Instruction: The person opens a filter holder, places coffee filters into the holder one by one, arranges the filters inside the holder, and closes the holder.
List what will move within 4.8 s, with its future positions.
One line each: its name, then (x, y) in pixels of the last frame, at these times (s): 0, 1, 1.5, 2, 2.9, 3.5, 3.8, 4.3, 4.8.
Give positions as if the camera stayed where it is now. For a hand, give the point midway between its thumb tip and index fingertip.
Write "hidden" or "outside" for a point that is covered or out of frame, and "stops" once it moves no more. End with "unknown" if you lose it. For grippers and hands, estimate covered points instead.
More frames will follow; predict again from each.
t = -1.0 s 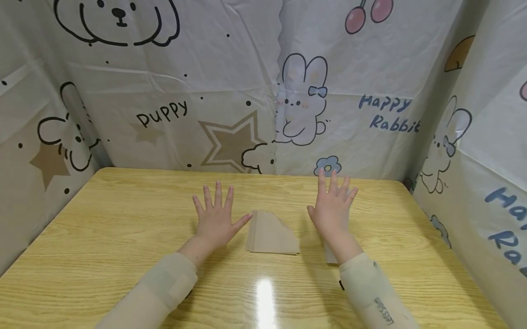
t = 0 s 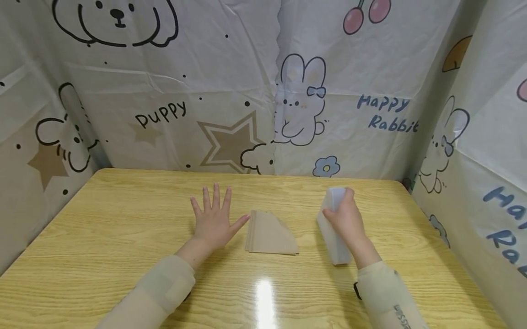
translucent white filter holder with hinged lid: (333, 228) (335, 248) (316, 258) (291, 248) (283, 239) (284, 237) (282, 237) (280, 239) (277, 238)
right hand: (329, 198) (316, 230) (299, 248) (274, 241) (272, 233) (273, 232) (275, 225) (283, 214) (287, 218)

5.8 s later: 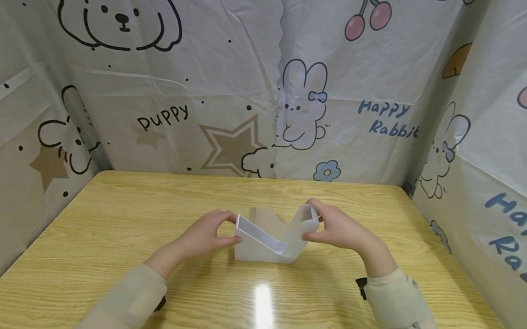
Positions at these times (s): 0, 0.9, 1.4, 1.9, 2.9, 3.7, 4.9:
translucent white filter holder with hinged lid: (273, 244) (270, 244) (267, 244) (263, 243) (258, 240) stops
left hand: (239, 230) (241, 233) (235, 232) (231, 230) (224, 227) (221, 226) (220, 225)
right hand: (295, 225) (295, 227) (295, 229) (293, 228) (289, 225) (292, 227) (279, 247)

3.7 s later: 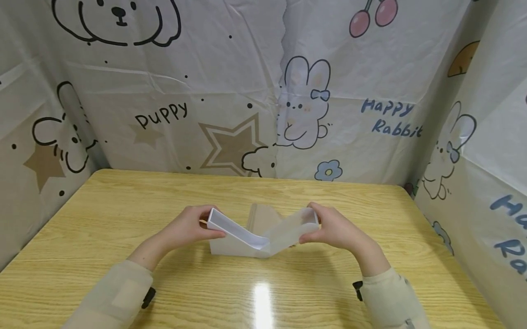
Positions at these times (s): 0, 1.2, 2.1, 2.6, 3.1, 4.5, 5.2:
brown paper coffee filter: (266, 222) (267, 221) (283, 221) (302, 227) (305, 228) (320, 241) (323, 241)
right hand: (294, 229) (280, 249) (292, 242) (304, 237) (313, 240) (325, 235) (327, 231)

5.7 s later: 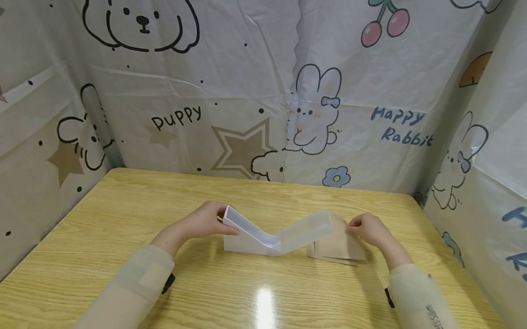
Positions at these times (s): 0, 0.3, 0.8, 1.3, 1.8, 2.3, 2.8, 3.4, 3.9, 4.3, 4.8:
brown paper coffee filter: (338, 240) (344, 227) (348, 210) (351, 204) (348, 193) (338, 186) (321, 189) (299, 193) (289, 198) (280, 203) (271, 210)
right hand: (339, 228) (344, 221) (351, 207) (356, 199) (358, 188) (349, 181) (332, 183) (312, 189) (300, 194) (292, 199) (282, 206)

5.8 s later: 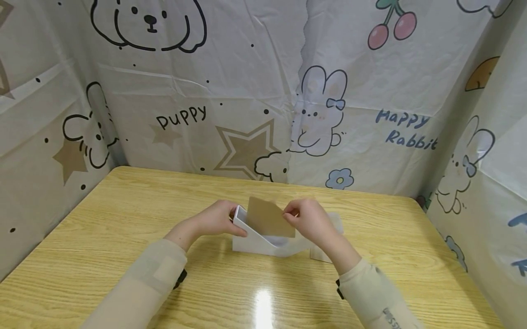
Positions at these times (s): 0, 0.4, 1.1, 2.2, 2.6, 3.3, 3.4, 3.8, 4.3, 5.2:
brown paper coffee filter: (268, 218) (264, 223) (260, 226) stops
brown paper coffee filter: (319, 254) (319, 254) (319, 254) (319, 254) (319, 254) (335, 248) (335, 248) (337, 244) (336, 239) (342, 238)
right hand: (277, 215) (273, 220) (268, 224) (311, 192) (336, 224) (336, 236) (336, 235) (337, 231) (340, 229) (340, 223)

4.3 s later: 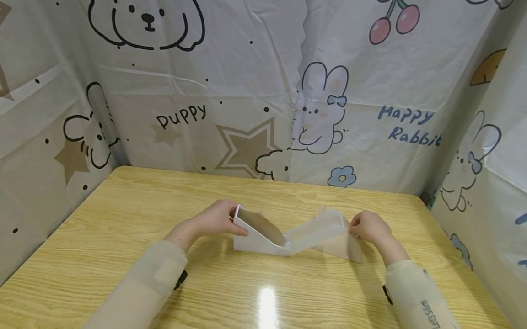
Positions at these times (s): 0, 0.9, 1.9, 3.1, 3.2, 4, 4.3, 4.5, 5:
brown paper coffee filter: (338, 239) (344, 238) (352, 210) (349, 186) (345, 186) (321, 187) (311, 187) (306, 189) (295, 195)
right hand: (342, 228) (342, 222) (359, 200) (360, 181) (356, 180) (335, 182) (325, 185) (320, 187) (310, 193)

